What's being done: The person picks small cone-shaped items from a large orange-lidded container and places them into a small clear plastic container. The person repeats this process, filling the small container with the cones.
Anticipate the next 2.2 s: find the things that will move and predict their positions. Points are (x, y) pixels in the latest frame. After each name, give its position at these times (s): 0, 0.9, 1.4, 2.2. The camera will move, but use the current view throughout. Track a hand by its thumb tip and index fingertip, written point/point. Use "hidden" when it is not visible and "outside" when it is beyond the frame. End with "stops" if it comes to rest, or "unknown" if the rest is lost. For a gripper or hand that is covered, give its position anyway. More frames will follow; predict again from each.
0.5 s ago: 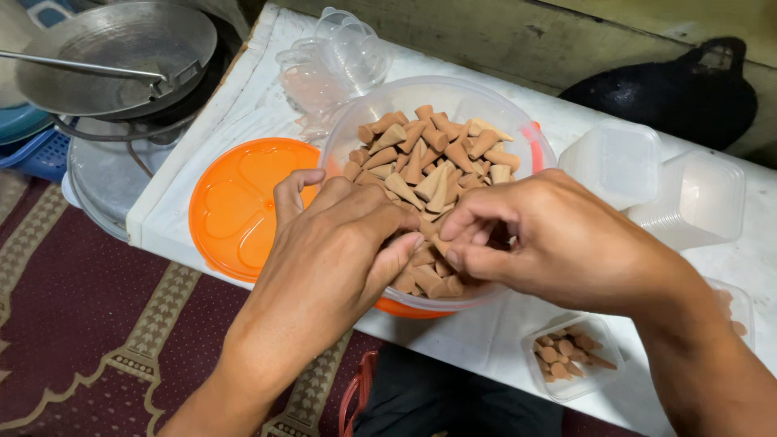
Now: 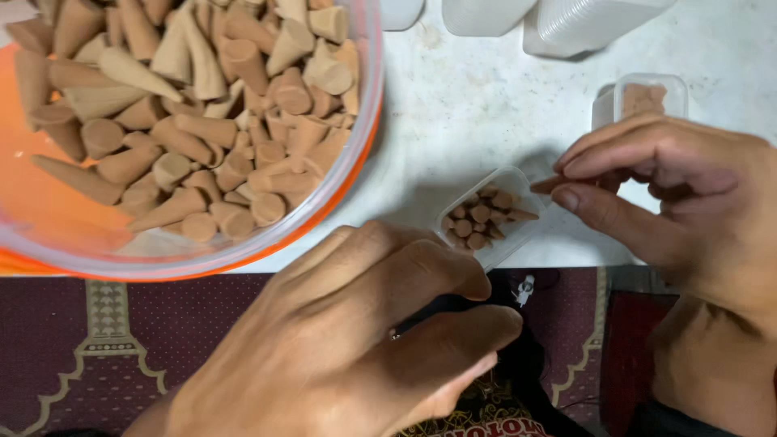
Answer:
small brown cone: (548, 186) (502, 220) stops
left hand: (497, 340)/(514, 313) (481, 229)/(492, 173) stops
right hand: (560, 195)/(568, 174) (500, 224)/(504, 229) stops

